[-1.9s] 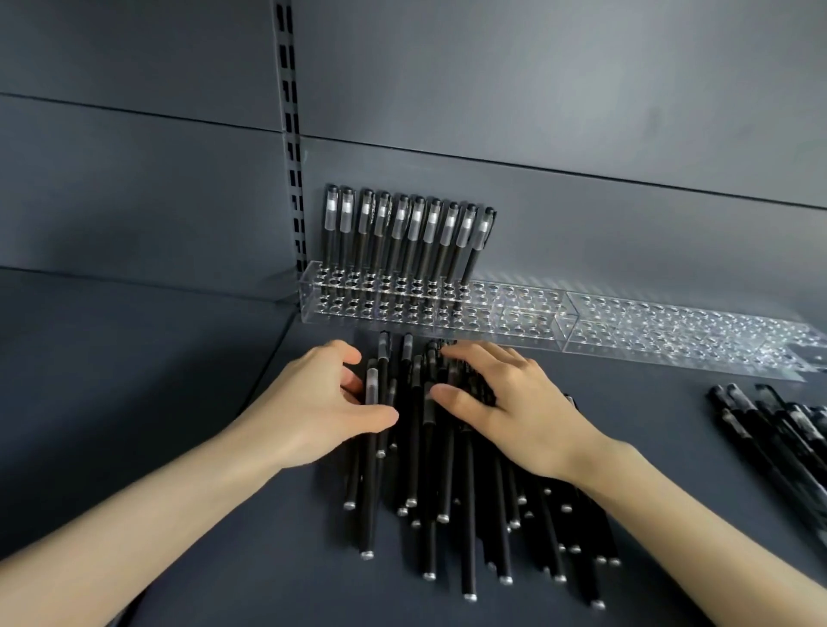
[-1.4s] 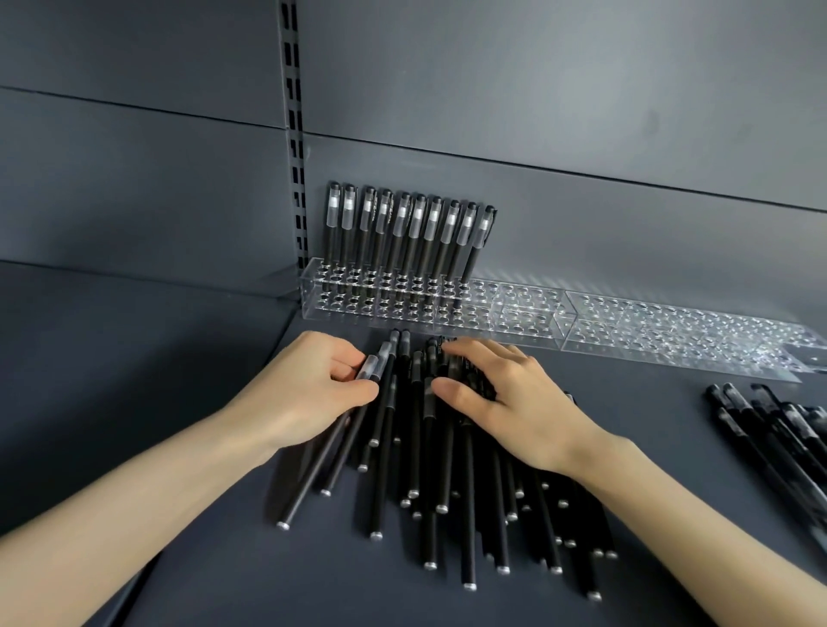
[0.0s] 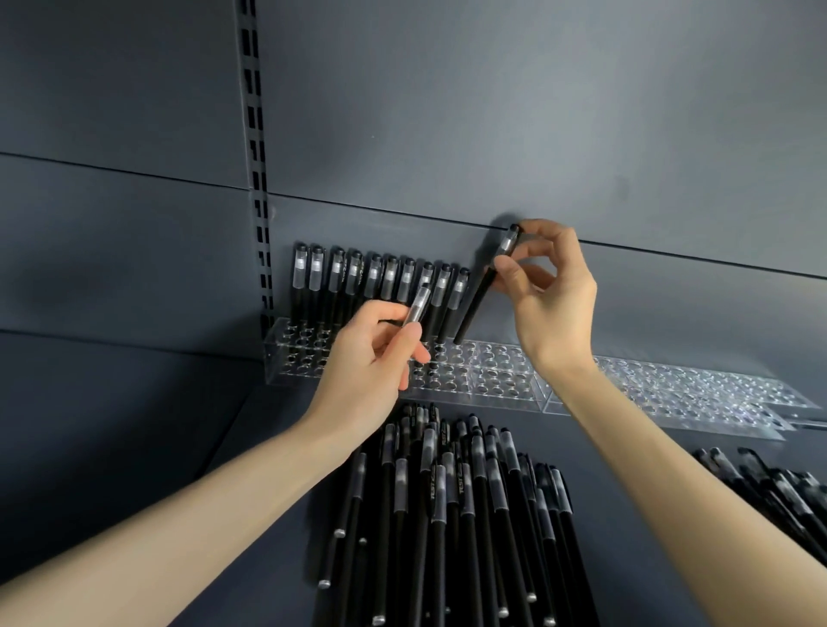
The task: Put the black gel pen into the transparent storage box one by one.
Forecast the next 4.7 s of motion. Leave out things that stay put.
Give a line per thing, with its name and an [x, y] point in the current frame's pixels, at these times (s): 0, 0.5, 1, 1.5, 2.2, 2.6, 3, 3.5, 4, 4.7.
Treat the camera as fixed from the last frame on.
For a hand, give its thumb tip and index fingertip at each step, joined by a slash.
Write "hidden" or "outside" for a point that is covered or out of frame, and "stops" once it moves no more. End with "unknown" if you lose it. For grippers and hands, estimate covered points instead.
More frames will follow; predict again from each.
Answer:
black gel pen: [487, 284] [465, 317] stops
black gel pen: [402, 336] [408, 330] [432, 367] [517, 283] [480, 319] stops
black gel pen: hidden hidden hidden hidden hidden hidden hidden [363, 505] [370, 434] [501, 324]
black gel pen: hidden hidden hidden hidden hidden hidden hidden [341, 582] [350, 524] [431, 407]
left hand: [415, 320]/[422, 307] [416, 324]/[424, 322] [441, 352]/[444, 345] [450, 378]/[457, 346] [449, 383]/[456, 349] [455, 385]/[456, 353] [430, 484]/[385, 410] [387, 485]/[355, 422] [390, 419]/[405, 432] [479, 347]/[489, 368]
right hand: [503, 254]/[521, 227] [483, 294]/[486, 271] [453, 315]/[461, 286] [541, 249]/[555, 222] [497, 292]/[497, 272] [507, 300]/[507, 275] [440, 434]/[436, 405] [419, 473]/[418, 414] [430, 443]/[426, 390] [518, 294]/[533, 282]

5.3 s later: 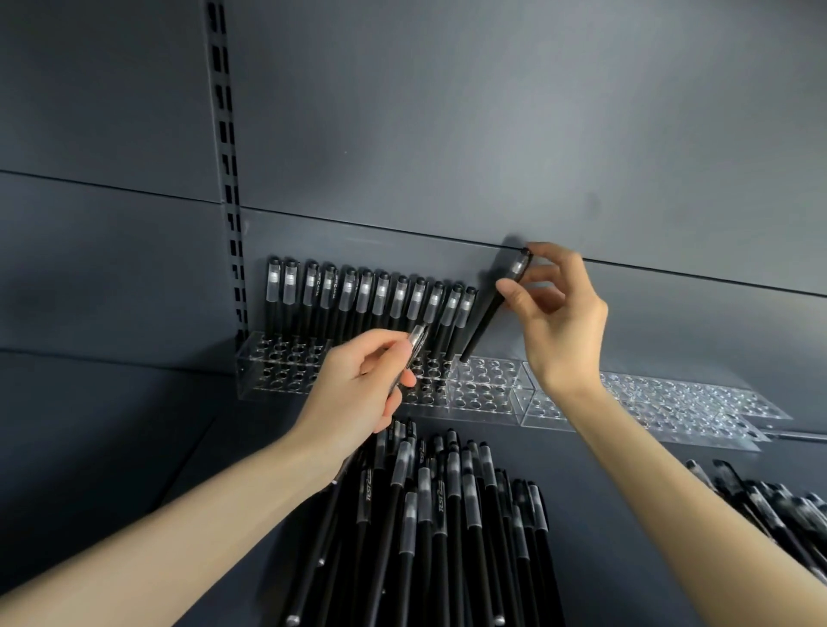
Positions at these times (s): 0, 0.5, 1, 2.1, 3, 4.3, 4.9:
black gel pen: [495, 305] [472, 331] stops
black gel pen: [385, 394] [398, 383] [419, 381] [488, 335] stops
black gel pen: hidden hidden hidden hidden hidden [536, 398] [548, 311]
black gel pen: hidden hidden hidden hidden hidden [517, 428] [465, 342]
left hand: [408, 343]/[427, 345] [416, 356]/[431, 349] [429, 372]/[429, 351] [442, 396]/[438, 361] [400, 509]/[351, 424] [544, 391]/[550, 382] [476, 332]/[472, 311]
right hand: [502, 277]/[525, 248] [485, 313]/[484, 285] [464, 320]/[472, 302] [502, 313]/[502, 289] [399, 485]/[392, 430] [553, 349]/[550, 319] [554, 282]/[571, 256]

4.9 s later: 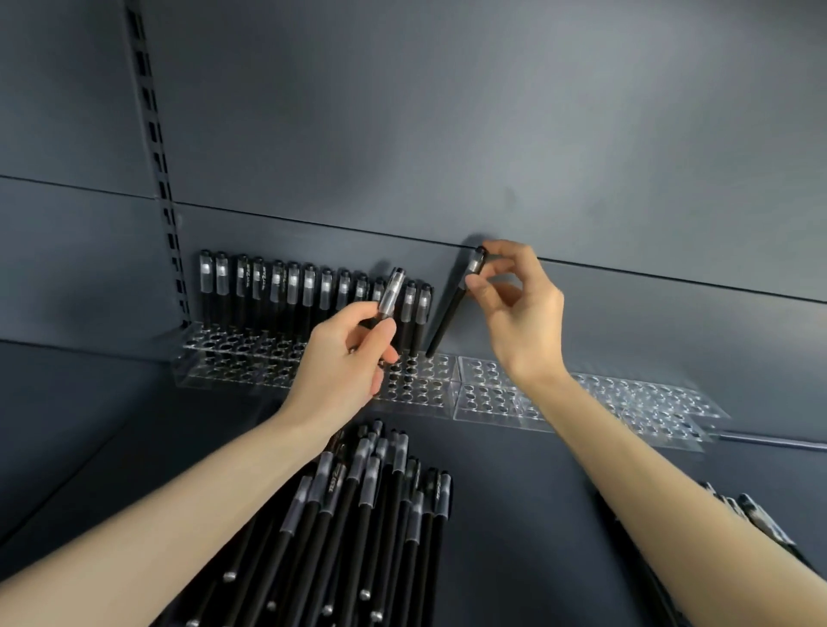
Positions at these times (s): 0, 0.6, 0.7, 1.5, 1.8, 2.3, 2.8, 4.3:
black gel pen: [456, 301] [434, 330] stops
black gel pen: [375, 330] [389, 330] [392, 334] [478, 301] [459, 316] [450, 333] stops
left hand: [388, 321]/[392, 301] [395, 324]/[408, 331] [401, 329]/[412, 334] [428, 391]/[430, 358] [425, 392]/[428, 358] [426, 391]/[429, 357] [343, 446]/[323, 397] [183, 354]/[207, 356]
right hand: [472, 274]/[481, 248] [452, 310]/[448, 289] [451, 306]/[453, 285] [497, 267]/[507, 246] [477, 281]/[479, 262] [469, 313]/[465, 289] [420, 366]/[413, 365] [259, 295]/[274, 276]

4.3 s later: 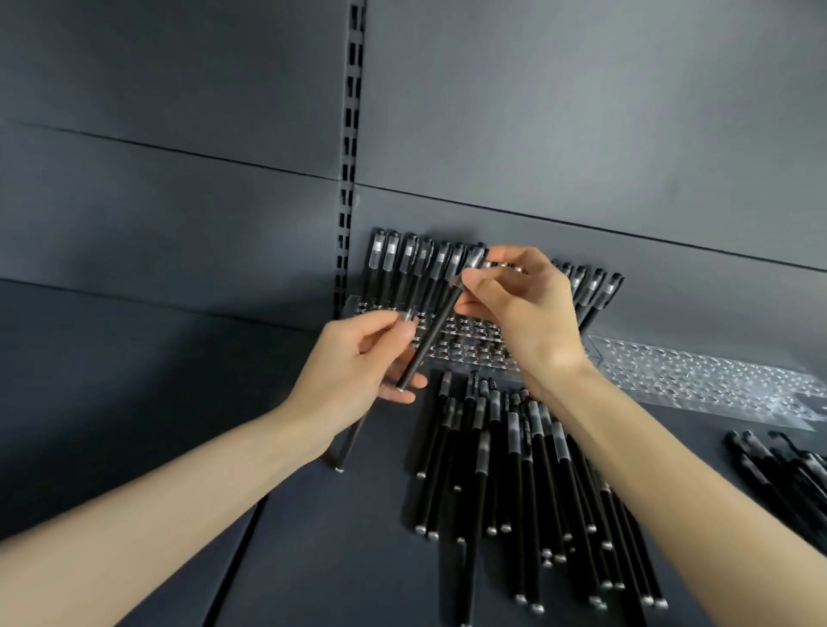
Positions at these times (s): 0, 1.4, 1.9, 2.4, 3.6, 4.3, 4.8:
black gel pen: [439, 321] [366, 273] stops
black gel pen: [375, 390] [321, 286] [327, 282] [389, 280] stops
left hand: [410, 322]/[427, 324] [319, 264]/[330, 277] [324, 268]/[335, 287] [358, 283]/[364, 294] [359, 310]/[355, 291] [415, 365]/[395, 347] [500, 451]/[437, 400]
right hand: [469, 272]/[482, 255] [379, 244]/[377, 221] [378, 246]/[381, 230] [399, 229]/[407, 207] [387, 253]/[391, 232] [475, 357]/[470, 357] [500, 427]/[485, 393]

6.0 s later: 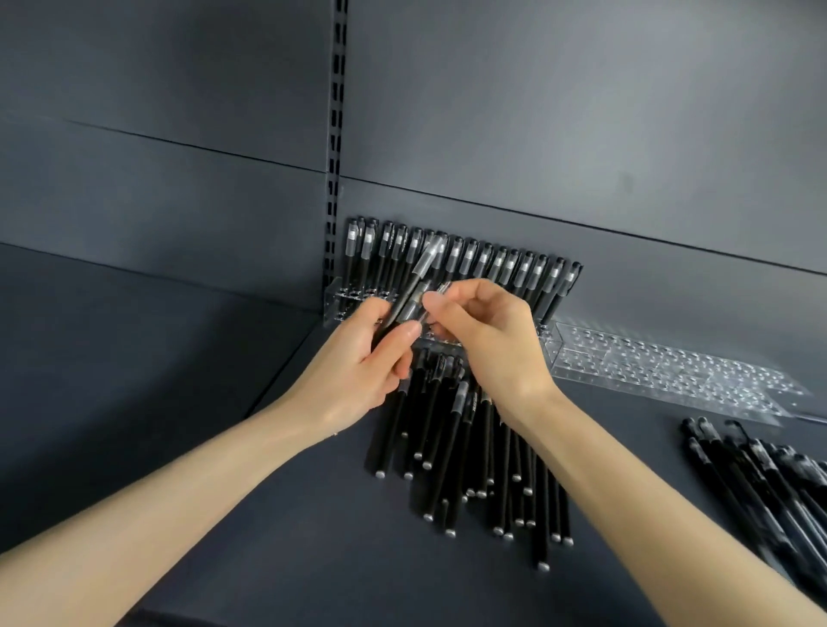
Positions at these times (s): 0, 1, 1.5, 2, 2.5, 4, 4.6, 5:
black gel pen: [411, 330] [383, 242] [378, 260] stops
black gel pen: [392, 337] [318, 259] [328, 265] [338, 272] [399, 250] [390, 268] stops
black gel pen: [404, 295] [318, 235] [332, 239] [341, 256] [346, 261] [415, 248] [407, 266] [407, 272]
left hand: [416, 320]/[418, 327] [311, 240]/[315, 264] [322, 249]/[326, 275] [336, 262]/[332, 291] [332, 267]/[346, 284] [346, 288]/[338, 274] stops
right hand: [426, 294]/[433, 302] [393, 206]/[398, 184] [388, 230]/[388, 213] [385, 233]/[388, 217] [410, 216]/[429, 197] [424, 219]/[436, 190] [412, 243]/[415, 219] [413, 250]/[414, 228]

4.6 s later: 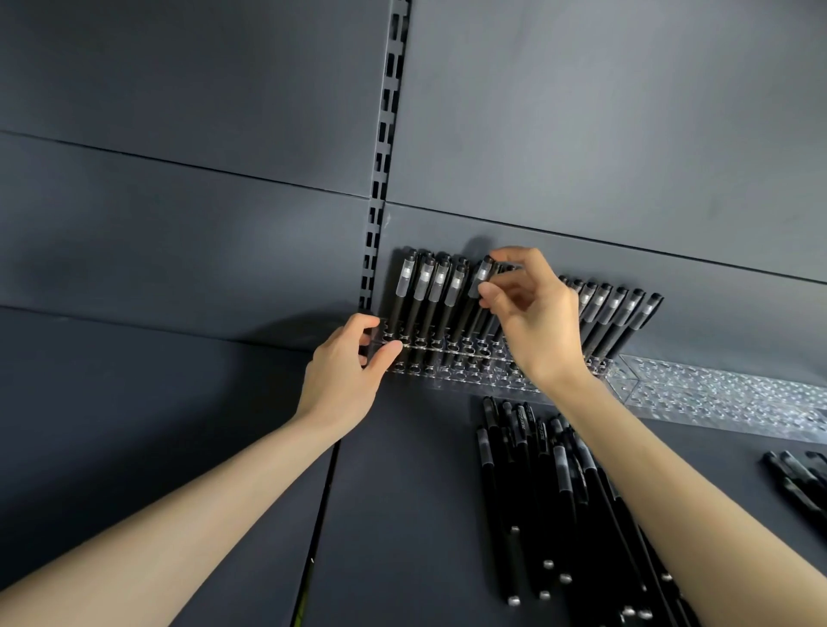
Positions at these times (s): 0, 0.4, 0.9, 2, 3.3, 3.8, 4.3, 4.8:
black gel pen: hidden hidden hidden hidden [578, 294] [498, 305] stops
black gel pen: hidden hidden hidden hidden [438, 320] [428, 307] [441, 315] [479, 339]
left hand: [399, 336]/[383, 317] [397, 337]/[381, 318] [397, 347]/[360, 332] [530, 487]/[521, 522] [449, 308]/[446, 341] [439, 298]/[446, 303] [451, 312]/[460, 324] [487, 342]/[499, 356]
right hand: [483, 283]/[488, 255] [481, 290]/[480, 264] [491, 308]/[491, 273] [595, 497]/[559, 441] [550, 267]/[573, 218] [506, 281]/[509, 248] [499, 288]/[500, 266] [498, 310]/[508, 284]

